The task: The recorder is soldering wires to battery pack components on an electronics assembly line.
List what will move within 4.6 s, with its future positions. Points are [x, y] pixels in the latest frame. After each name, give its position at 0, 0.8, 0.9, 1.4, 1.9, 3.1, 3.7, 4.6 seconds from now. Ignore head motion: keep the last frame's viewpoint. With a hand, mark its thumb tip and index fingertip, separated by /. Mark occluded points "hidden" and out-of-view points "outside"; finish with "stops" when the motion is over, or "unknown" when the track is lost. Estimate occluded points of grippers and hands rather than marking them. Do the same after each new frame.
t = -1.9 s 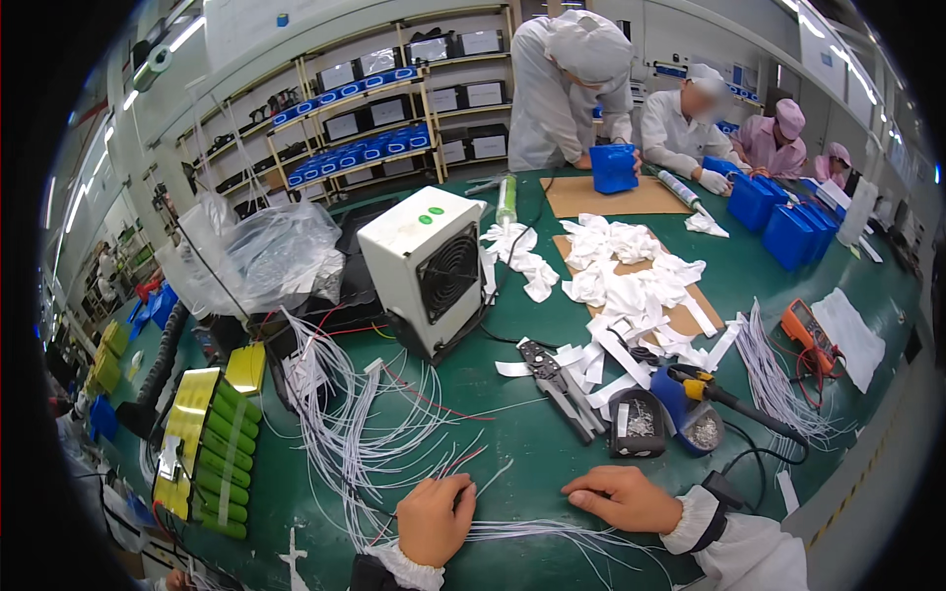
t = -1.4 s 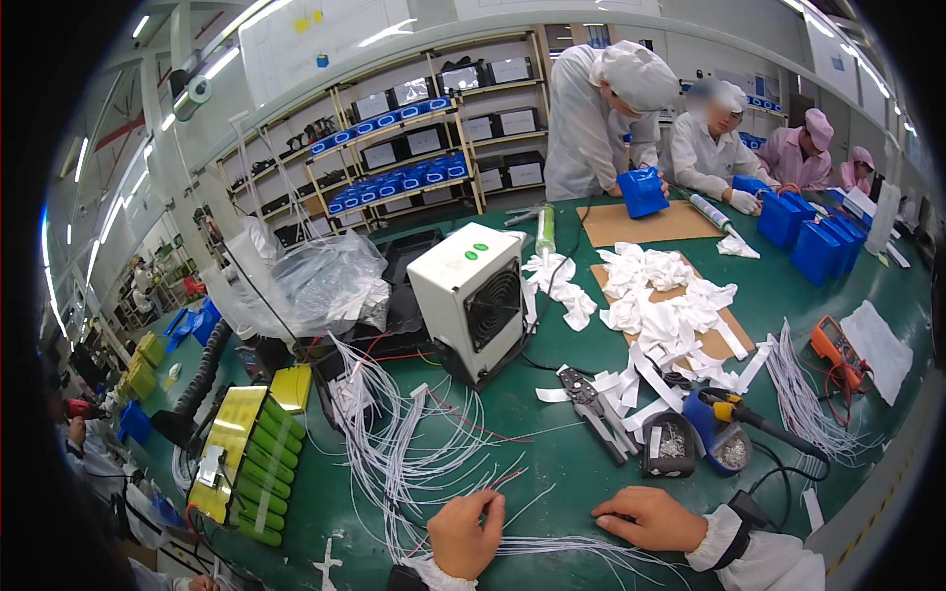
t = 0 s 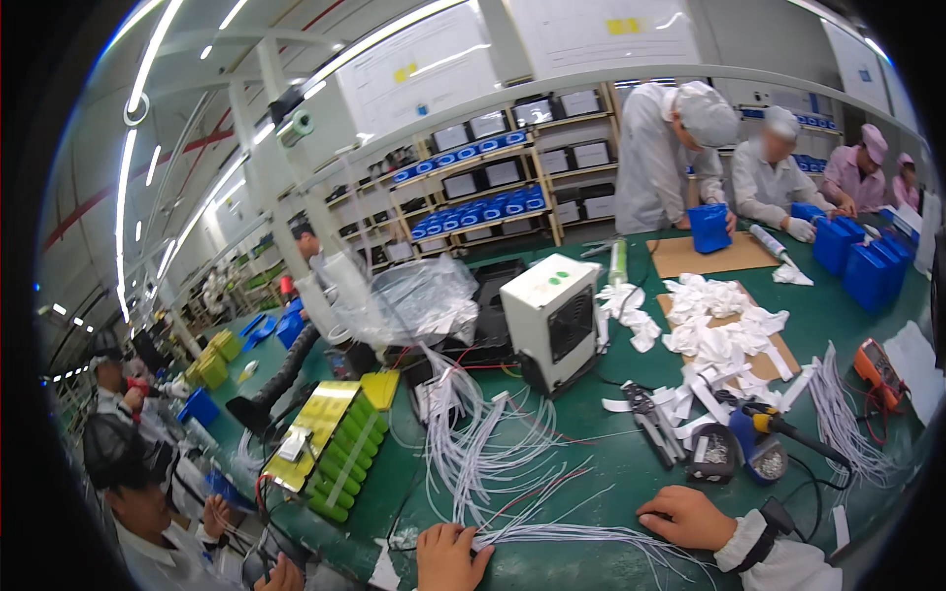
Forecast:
long thin black cable: [429, 399] [426, 418] [423, 423] [441, 411] [501, 398] [484, 385] [471, 398] [439, 415]
left hand: [484, 550]/[473, 533] [409, 577]/[396, 547] [390, 569]/[370, 536] [433, 540]/[435, 530] [631, 517]/[630, 510] [627, 536]/[628, 528] [636, 531]/[634, 523] [638, 522]/[633, 514]
right hand: [645, 522]/[643, 515] [643, 522]/[641, 515] [645, 522]/[643, 515] [639, 517]/[637, 511] [642, 513]/[635, 503] [649, 522]/[647, 517] [655, 508]/[650, 510] [806, 445]/[821, 426]

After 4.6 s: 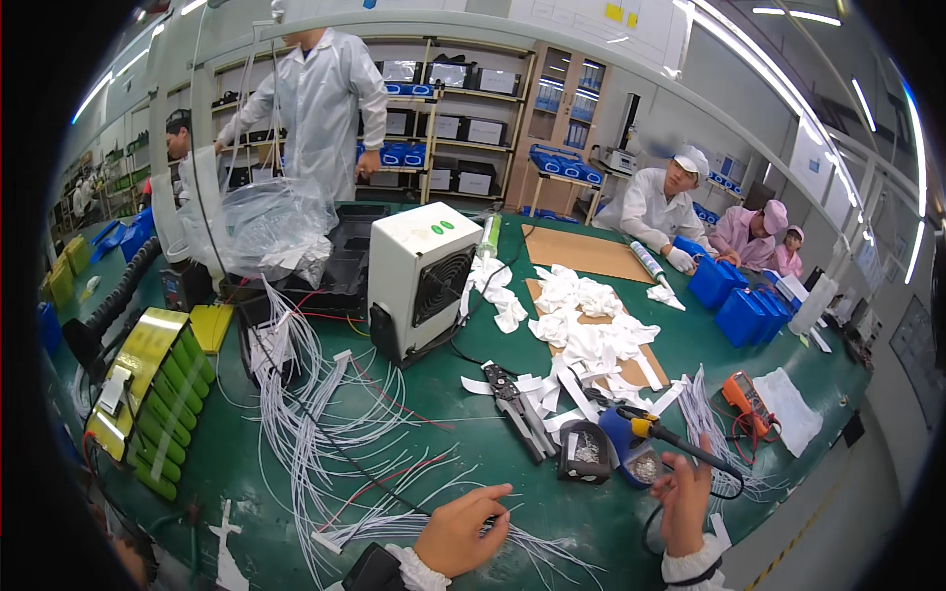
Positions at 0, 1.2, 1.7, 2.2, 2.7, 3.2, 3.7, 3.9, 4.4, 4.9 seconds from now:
black-handled soldering iron: [668, 437] [596, 493] [595, 495] [595, 496] [635, 484] [583, 488] [515, 493] [502, 494] [524, 486] [537, 482]
white wire harness with connector and one red wire: [396, 523] [387, 525] [387, 526] [387, 527] [387, 528] [387, 528] [381, 524] [377, 524] [383, 527] [397, 528]
long thin black cable: [273, 378] [279, 400] [278, 399] [280, 401] [283, 403] [283, 402] [283, 403] [277, 402] [282, 402] [292, 398]
left hand: [506, 523]/[501, 515] [490, 511]/[485, 503] [490, 510]/[487, 503] unknown
right hand: [681, 456]/[692, 440] [622, 482]/[601, 484] [622, 482]/[600, 485] [622, 482]/[600, 485] [638, 488]/[636, 475] [559, 525]/[558, 513] [505, 538]/[497, 526] [503, 541]/[490, 531] [501, 537]/[500, 524] [501, 518]/[516, 495]

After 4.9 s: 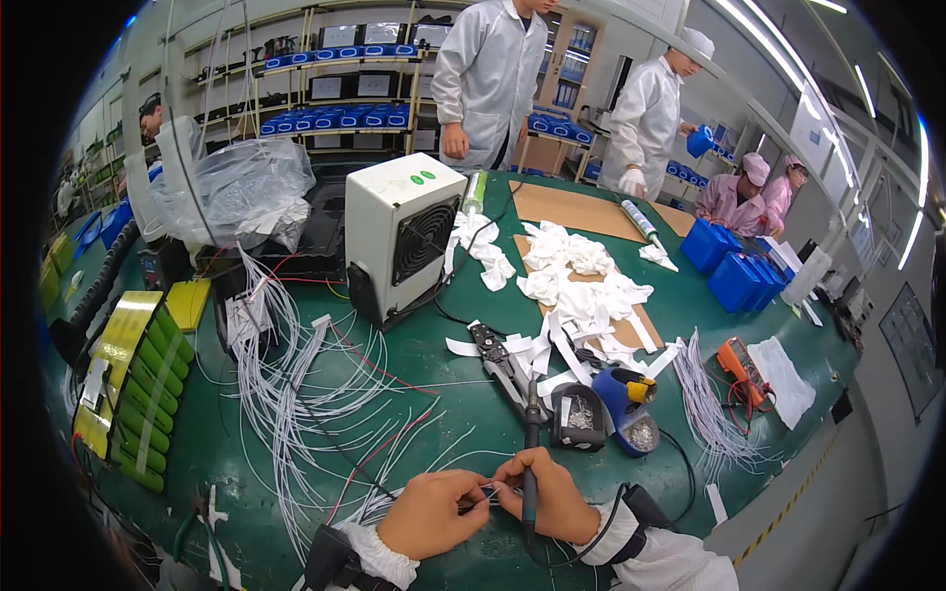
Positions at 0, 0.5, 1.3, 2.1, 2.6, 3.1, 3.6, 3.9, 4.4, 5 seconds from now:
black-handled soldering iron: [531, 451] [589, 458] [578, 478] [580, 477] [583, 476] [628, 452] [593, 479] [596, 475] [573, 462] [576, 461]
white wire harness with connector and one red wire: [384, 505] [382, 498] [381, 499] [381, 500] [381, 499] [383, 492] [382, 486] [382, 477] [436, 483] [417, 481]
long thin black cable: [269, 369] [256, 372] [259, 377] [263, 376] [264, 378] [261, 384] [255, 370] [254, 353] [297, 342] [290, 354]
left hand: [484, 508]/[481, 496] [474, 499]/[473, 494] [473, 499]/[472, 495] [475, 498]/[473, 494] [474, 497]/[471, 495] [471, 499]/[470, 495] [464, 498]/[463, 496] [462, 493]/[462, 489] [536, 522]/[532, 513] [526, 511]/[524, 503]
right hand: [494, 490]/[508, 465] [576, 482]/[587, 452] [591, 467]/[577, 467] [592, 466]/[580, 465] [592, 466]/[580, 462] [599, 488]/[593, 478] [576, 515]/[580, 507] [578, 513]/[580, 505] [562, 506]/[560, 493] [553, 503]/[551, 482]

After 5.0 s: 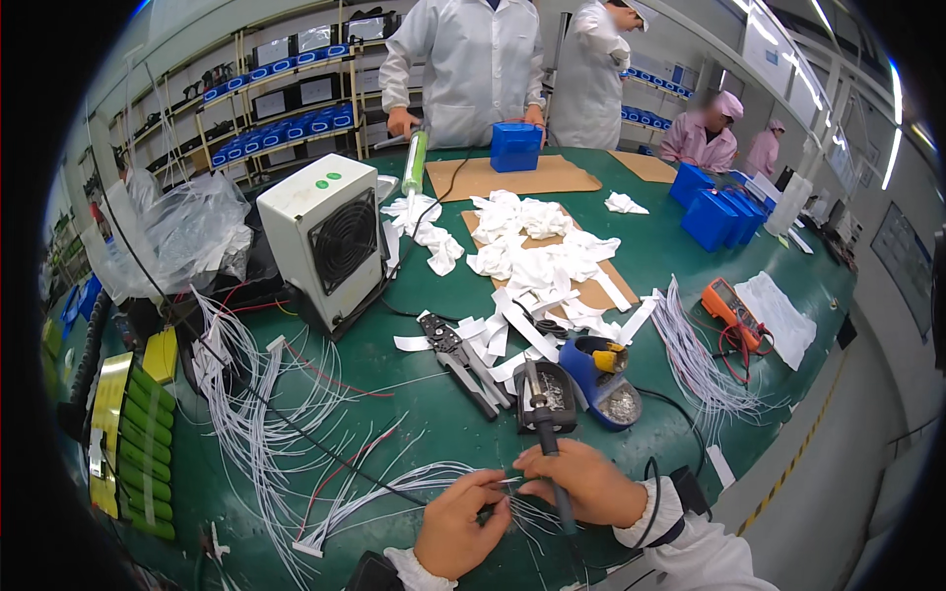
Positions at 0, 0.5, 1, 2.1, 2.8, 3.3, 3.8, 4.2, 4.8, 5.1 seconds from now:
black-handled soldering iron: [550, 446] [606, 468] [584, 456] [547, 452] [612, 479] [599, 487] stops
white wire harness with connector and one red wire: [387, 488] [374, 496] [375, 493] [375, 493] [367, 495] stops
left hand: [506, 505]/[501, 497] [495, 493]/[487, 486] [501, 495]/[493, 488] [506, 502]/[498, 493] [486, 486]/[480, 480] stops
right hand: [534, 493]/[523, 473] [608, 483]/[608, 456] [580, 479]/[586, 457] [522, 487]/[524, 465] [626, 476]/[633, 470] [608, 487]/[615, 480] stops

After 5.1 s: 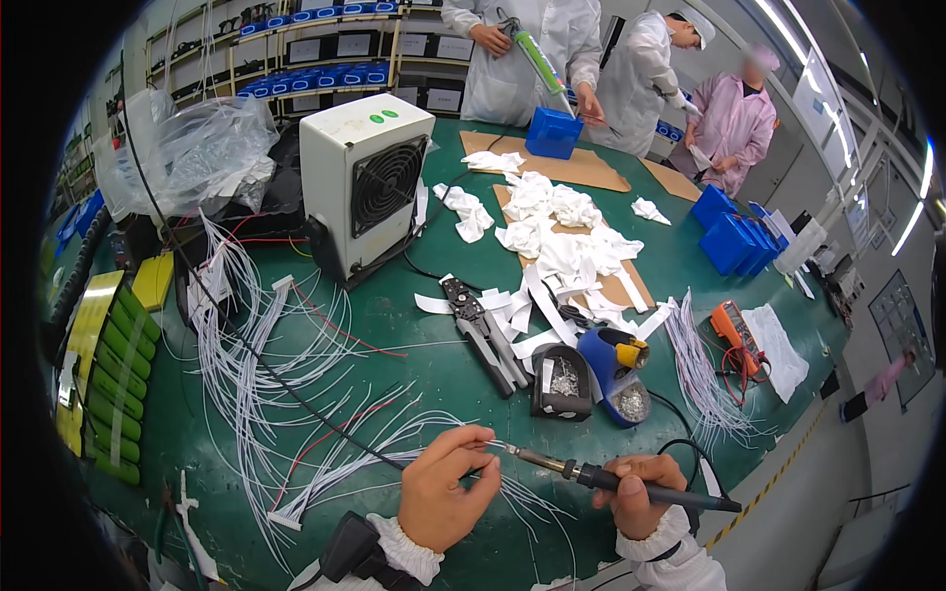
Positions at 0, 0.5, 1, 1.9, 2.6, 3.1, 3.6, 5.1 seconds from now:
black-handled soldering iron: [608, 480] [615, 475] [604, 478] [603, 480] [605, 480] [601, 436] [590, 440] [586, 485]
long thin black cable: [241, 341] [241, 341] [240, 342] [242, 344] [244, 346] [243, 347] [265, 340] [273, 330]
right hand: [621, 479]/[624, 475] [628, 476]/[628, 470] [615, 477]/[619, 474] [616, 481]/[617, 476] [619, 480]/[619, 476] [591, 439]/[605, 426] [555, 473]/[563, 446] [563, 519]/[563, 509]

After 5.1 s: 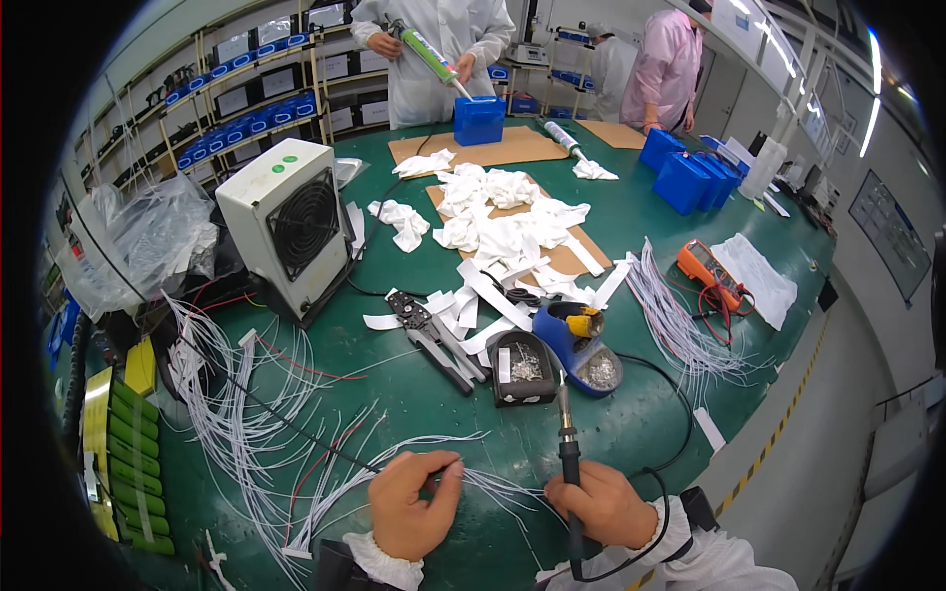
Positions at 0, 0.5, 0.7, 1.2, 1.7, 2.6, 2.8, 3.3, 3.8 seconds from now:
black-handled soldering iron: [571, 465] [602, 468] [615, 481] [578, 474] [593, 466] [630, 473] [653, 462] [532, 493] [561, 506]
white wire harness with connector and one red wire: [355, 480] [361, 477] [359, 478] [351, 474] [333, 478] [308, 482] [327, 475] stops
long thin black cable: [236, 387] [239, 388] [242, 389] [241, 392] [222, 412] [211, 414] [233, 410] [217, 415] [200, 471]
left hand: [452, 465]/[446, 457] [479, 482]/[476, 474] [477, 486]/[477, 480] [468, 483]/[467, 476] [410, 444]/[406, 440] [383, 450]/[379, 444] [464, 487]/[465, 480] [500, 529]/[499, 522] [486, 560]/[479, 559]
right hand: [557, 503]/[552, 494] [589, 506]/[586, 499] [602, 514]/[597, 508] [564, 515]/[570, 507] [565, 502]/[578, 493] [611, 513]/[608, 490] [624, 496]/[637, 463] [522, 526]/[519, 518] [556, 540]/[553, 539]

